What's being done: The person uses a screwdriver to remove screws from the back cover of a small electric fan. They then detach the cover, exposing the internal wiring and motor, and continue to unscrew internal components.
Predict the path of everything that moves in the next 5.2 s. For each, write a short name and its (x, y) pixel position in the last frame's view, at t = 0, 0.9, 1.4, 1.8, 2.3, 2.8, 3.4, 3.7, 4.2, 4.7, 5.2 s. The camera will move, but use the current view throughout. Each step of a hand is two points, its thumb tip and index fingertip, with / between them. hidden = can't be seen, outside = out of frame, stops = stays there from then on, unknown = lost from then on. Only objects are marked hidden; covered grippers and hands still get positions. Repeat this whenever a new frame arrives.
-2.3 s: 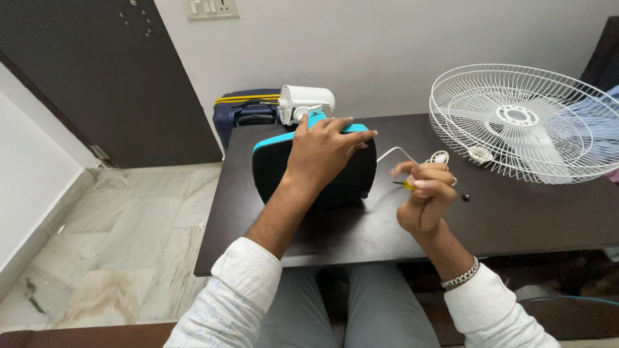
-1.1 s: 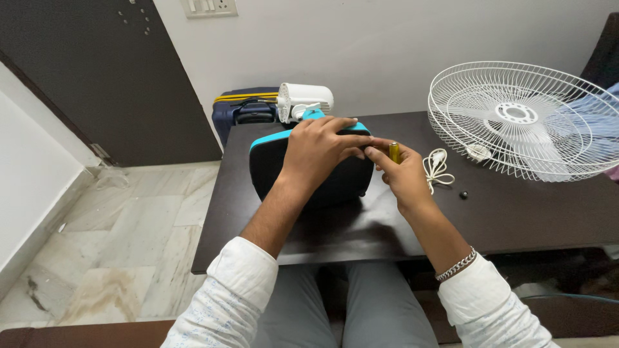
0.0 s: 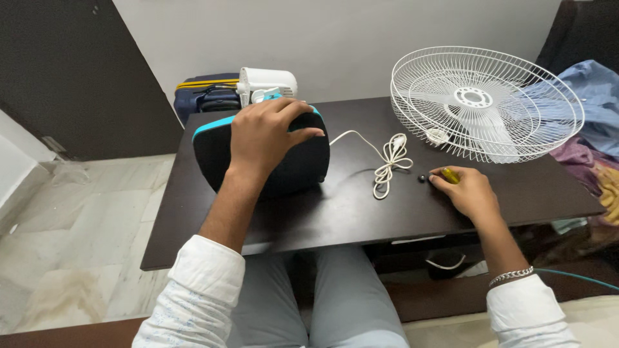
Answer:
blue table fan body with black base and white motor: (261, 155) (267, 155) (273, 149) (280, 150) (293, 146) (281, 149) (296, 125) (306, 129) stops
yellow screwdriver: (450, 176) (425, 165) (339, 165) (355, 153) (371, 143) (311, 115) (355, 108) (363, 141) (390, 138) (382, 140) (381, 148)
left hand: (322, 133)/(303, 113) (289, 149)/(302, 106) (274, 146)/(269, 100) (275, 155)/(282, 100) (264, 171)/(250, 126) (257, 172)/(243, 102) (274, 120)/(248, 68) (279, 130)/(267, 97) (304, 123)/(296, 68) (274, 135)/(271, 103) (271, 132)/(258, 111)
right hand: (431, 179)/(434, 172) (394, 167)/(401, 153) (316, 177)/(329, 153) (327, 159)/(343, 145) (343, 144)/(359, 136) (288, 153)/(284, 79) (325, 110)/(336, 101) (336, 138)/(350, 141) (358, 135)/(380, 103) (358, 143)/(364, 123) (358, 155)/(367, 139)

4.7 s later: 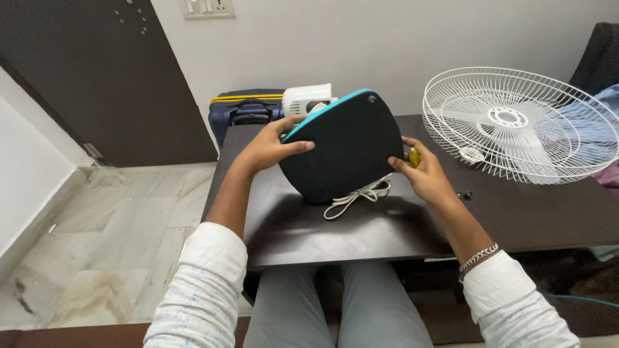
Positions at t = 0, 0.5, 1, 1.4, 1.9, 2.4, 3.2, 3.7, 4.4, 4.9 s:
blue table fan body with black base and white motor: (341, 145) (342, 146) (337, 117) (340, 127) (348, 148) (356, 149) (359, 147) (363, 143) (359, 148) (360, 152)
yellow screwdriver: (414, 158) (412, 165) (351, 203) (372, 173) (405, 130) (412, 137) (415, 139) (417, 136) (419, 142) (421, 149)
bundled white power cord: (357, 197) (357, 197) (304, 209) (245, 265) (245, 265) (249, 285) (309, 282) (304, 319) (223, 143) (207, 185)
left hand: (312, 149)/(309, 120) (308, 147)/(296, 127) (298, 118)/(287, 104) (306, 134)/(297, 111) (316, 161)/(304, 130) (259, 269)/(260, 225) (301, 275)/(278, 249) (305, 292)/(306, 274) (244, 155)/(233, 125) (326, 151)/(317, 115)
right hand: (390, 160)/(396, 141) (389, 171)/(397, 156) (338, 213)/(340, 186) (347, 177)/(354, 164) (378, 144)/(390, 118) (386, 146)/(393, 127) (389, 148)/(397, 128) (390, 144)/(400, 125) (390, 153)/(400, 127) (393, 162)/(402, 130)

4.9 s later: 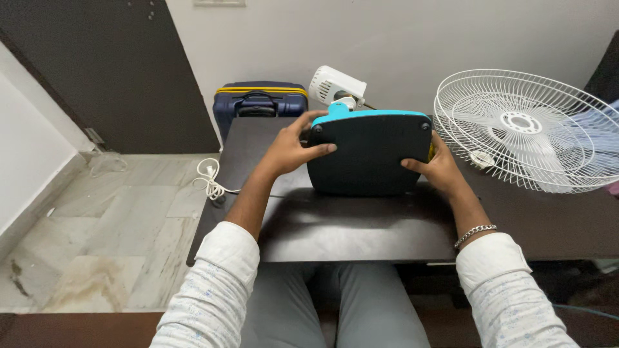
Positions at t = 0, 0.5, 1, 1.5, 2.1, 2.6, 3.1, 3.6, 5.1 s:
blue table fan body with black base and white motor: (368, 151) (359, 147) (360, 154) (363, 164) (367, 165) (370, 147) (366, 165) (361, 167) (367, 165)
yellow screwdriver: (431, 151) (425, 145) (427, 155) (478, 151) (382, 211) (341, 198) (353, 201) (343, 198) (330, 206)
small black rubber foot with screw: (318, 128) (318, 128) (318, 128) (318, 128) (318, 128) (318, 128) (318, 128) (318, 128) (293, 166)
left hand: (335, 148)/(327, 110) (333, 145)/(312, 114) (334, 152)/(314, 122) (329, 165)/(314, 139) (332, 164)/(318, 136) (334, 164)/(320, 134) (330, 175)/(330, 139) (326, 178)/(326, 142) (332, 177)/(330, 144)
right hand: (402, 163)/(412, 130) (428, 148)/(414, 147) (408, 158)/(410, 145) (464, 129)/(456, 130) (375, 213)/(385, 212) (331, 198)/(344, 194) (344, 199)/(352, 195) (335, 198)/(346, 190) (313, 206)/(330, 202)

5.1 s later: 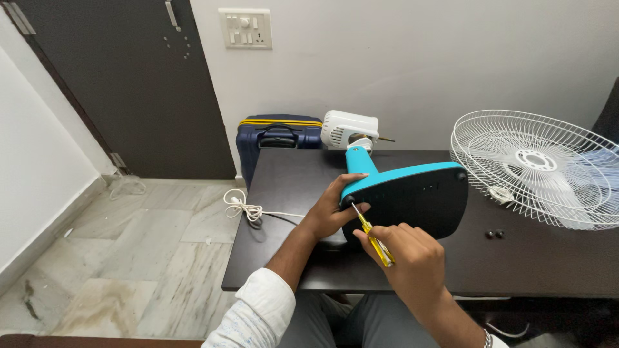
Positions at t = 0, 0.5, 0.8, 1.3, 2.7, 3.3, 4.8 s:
blue table fan body with black base and white motor: (402, 198) (402, 198) (403, 198) (402, 196) (403, 183) (403, 186) (401, 188)
yellow screwdriver: (373, 237) (364, 238) (366, 236) (370, 234) (363, 218) (359, 224) (357, 236)
left hand: (368, 209)/(366, 178) (367, 207)/(365, 177) (368, 207)/(366, 177) (369, 208)/(366, 176) (349, 208)/(361, 170) (371, 220)/(362, 176) (369, 212)/(359, 176)
right hand: (356, 236)/(373, 234) (353, 240)/(370, 241) (353, 238)/(372, 240) (359, 232)/(378, 229) (369, 234)/(373, 232) (350, 240)/(353, 229) (346, 266)/(346, 262)

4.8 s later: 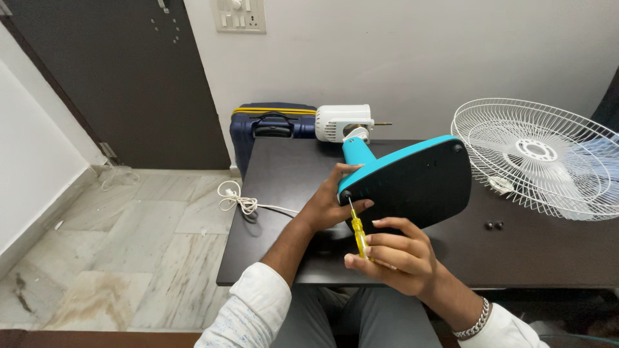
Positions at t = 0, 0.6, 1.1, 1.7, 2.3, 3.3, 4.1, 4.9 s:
yellow screwdriver: (359, 232) (362, 225) (366, 227) (365, 226) (363, 229) (365, 227) (366, 227) (369, 220)
right hand: (348, 263)/(348, 260) (348, 254)/(348, 252) (352, 251)/(350, 251) (362, 248)/(362, 247) (356, 252)/(357, 252) (364, 248)/(362, 246) (360, 248)/(360, 247) (357, 237)/(370, 236)

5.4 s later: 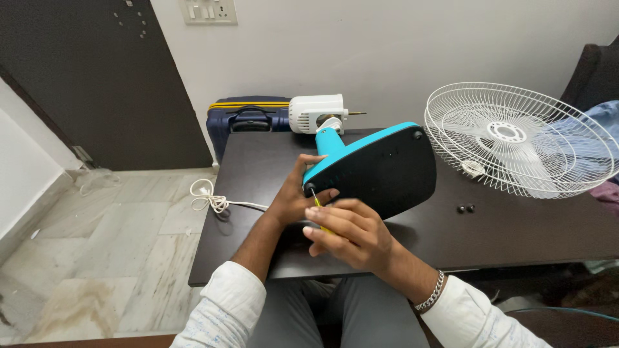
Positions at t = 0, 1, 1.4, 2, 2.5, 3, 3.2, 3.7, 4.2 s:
yellow screwdriver: (320, 210) (316, 217) (320, 214) (326, 213) (359, 205) (389, 198) (393, 201) (402, 209) (374, 231)
left hand: (337, 194)/(325, 161) (338, 194)/(326, 161) (338, 194)/(326, 161) (337, 193)/(325, 160) (338, 200)/(326, 157) (334, 201)/(326, 158) (333, 202)/(326, 159) (330, 200)/(323, 160) (319, 199)/(317, 181)
right hand: (306, 249)/(307, 232) (308, 250)/(303, 250) (308, 245)/(308, 244) (321, 242)/(327, 240) (321, 196)/(328, 174) (323, 193)/(311, 182) (321, 193)/(312, 183) (389, 197)/(373, 174) (361, 237)/(368, 219)

